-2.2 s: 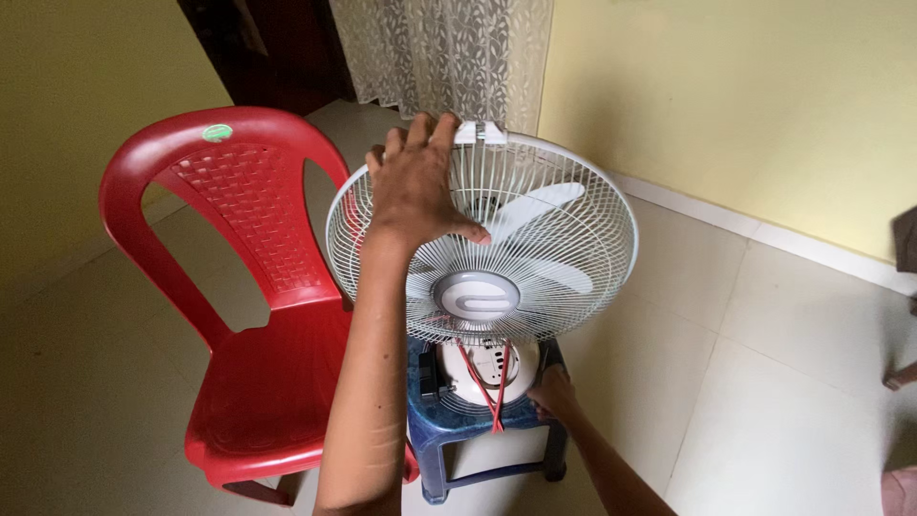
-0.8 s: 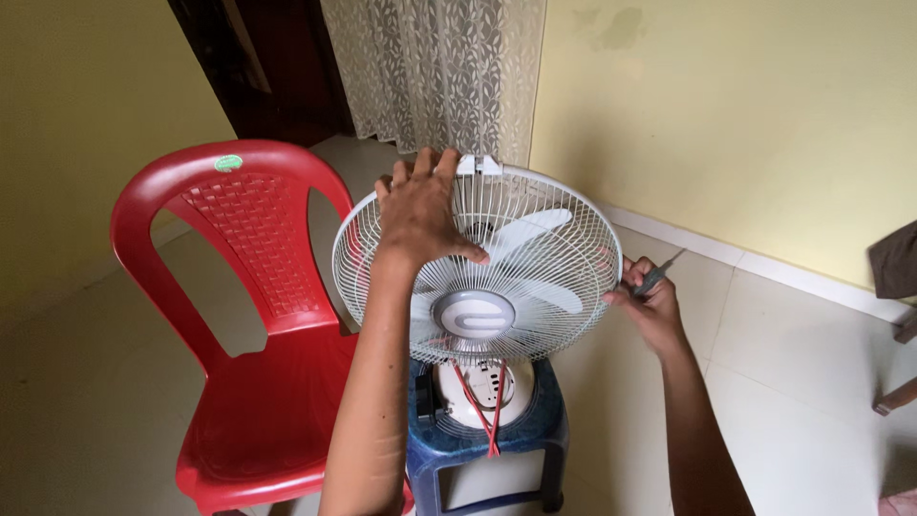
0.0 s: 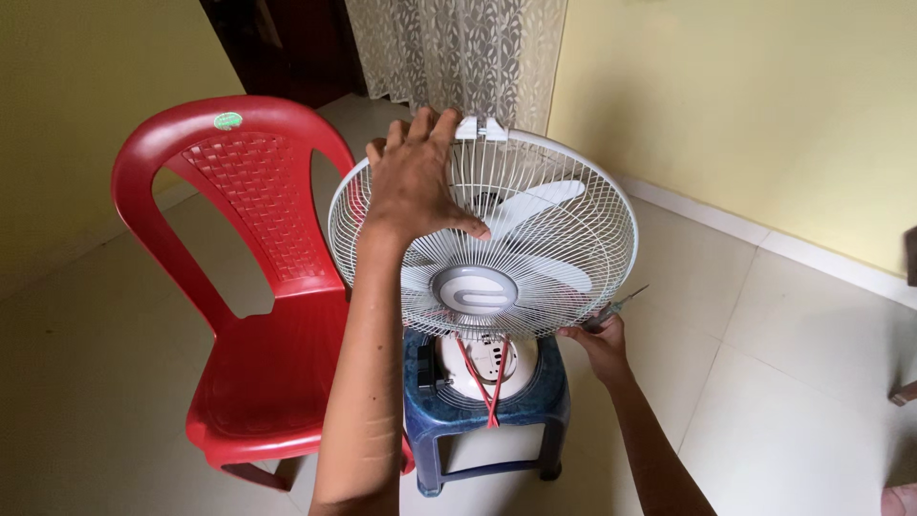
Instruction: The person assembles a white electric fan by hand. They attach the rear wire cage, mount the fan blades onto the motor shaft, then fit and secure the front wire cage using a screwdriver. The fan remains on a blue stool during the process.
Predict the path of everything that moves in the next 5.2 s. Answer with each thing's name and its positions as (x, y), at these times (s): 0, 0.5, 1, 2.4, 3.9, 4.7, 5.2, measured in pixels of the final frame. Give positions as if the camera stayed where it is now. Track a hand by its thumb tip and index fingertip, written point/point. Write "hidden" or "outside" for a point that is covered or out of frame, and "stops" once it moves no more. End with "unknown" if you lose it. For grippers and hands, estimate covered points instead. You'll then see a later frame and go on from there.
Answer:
grey-green handled screwdriver: (610, 308) (689, 243) (652, 215) (567, 132) stops
white electric table fan: (477, 284) (489, 288) (498, 289) (482, 291) (472, 293) stops
left hand: (477, 245)/(456, 117) (477, 253)/(453, 124) (481, 260)/(461, 128) (481, 255)/(448, 138) stops
right hand: (562, 330)/(567, 312) (705, 249)/(693, 252) (577, 258)/(630, 188) (579, 137)/(577, 126) (603, 127)/(593, 127) (606, 112)/(595, 131) (600, 119)/(597, 124)

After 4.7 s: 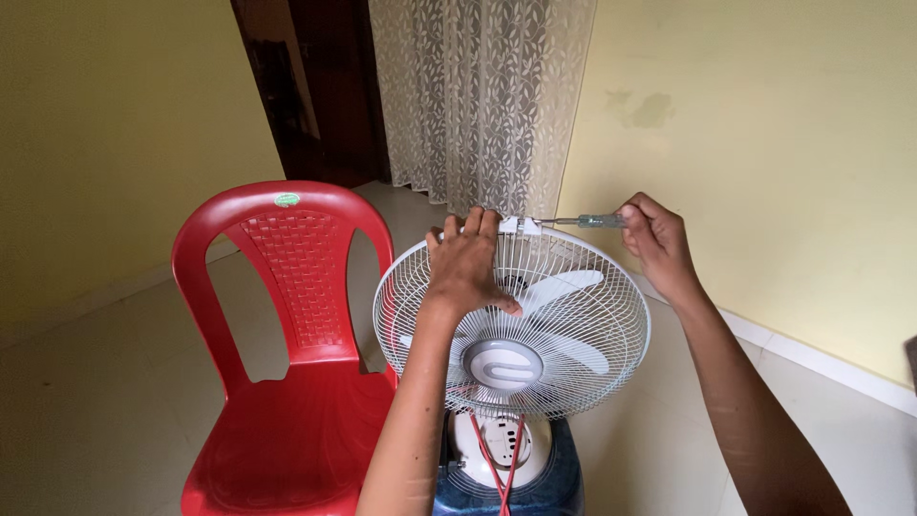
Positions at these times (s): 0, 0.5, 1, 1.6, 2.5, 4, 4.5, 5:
right hand: (623, 209)/(613, 223) (619, 215)/(615, 218) (621, 229)/(618, 219) (612, 222)/(606, 227) (604, 235)/(609, 223) (611, 222)/(606, 223) (611, 215)/(602, 219) (609, 227)/(609, 232)

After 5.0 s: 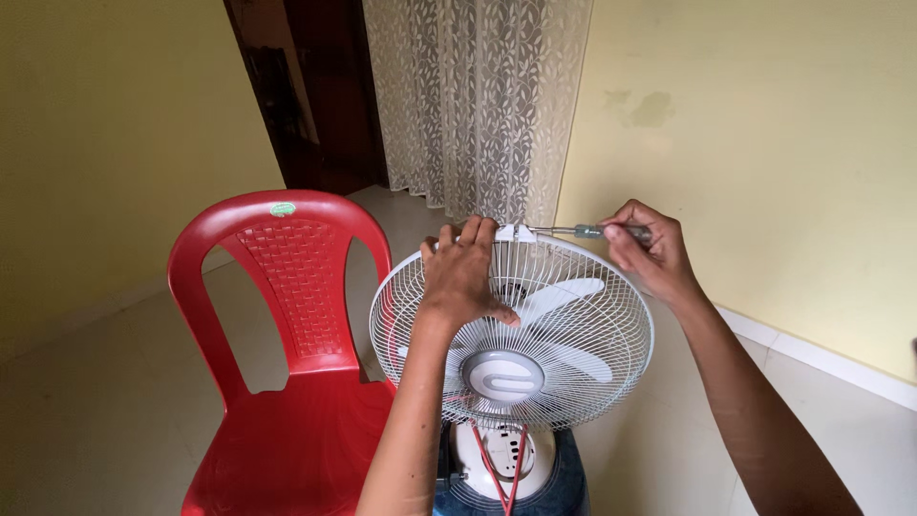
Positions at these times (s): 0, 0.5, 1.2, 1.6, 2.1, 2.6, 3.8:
right hand: (607, 230)/(608, 235) (617, 229)/(616, 224) (612, 234)/(607, 224) (607, 220)/(604, 238) (615, 225)/(606, 225) (612, 235)/(603, 223) (596, 235)/(585, 228)

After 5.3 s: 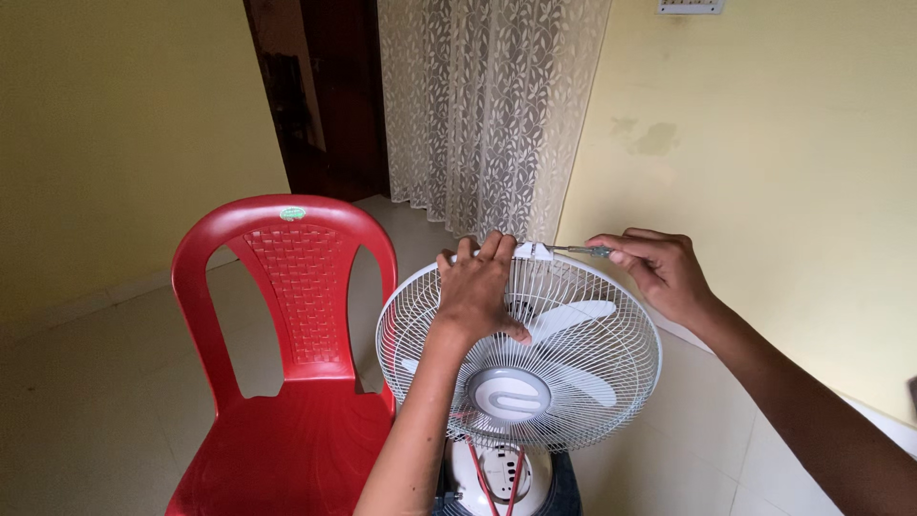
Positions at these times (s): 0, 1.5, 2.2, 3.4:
left hand: (519, 348)/(511, 252) (518, 353)/(511, 247) (518, 353)/(509, 247) (464, 381)/(405, 279)
right hand: (617, 253)/(593, 240) (610, 268)/(576, 251) (601, 265)/(590, 242) outside

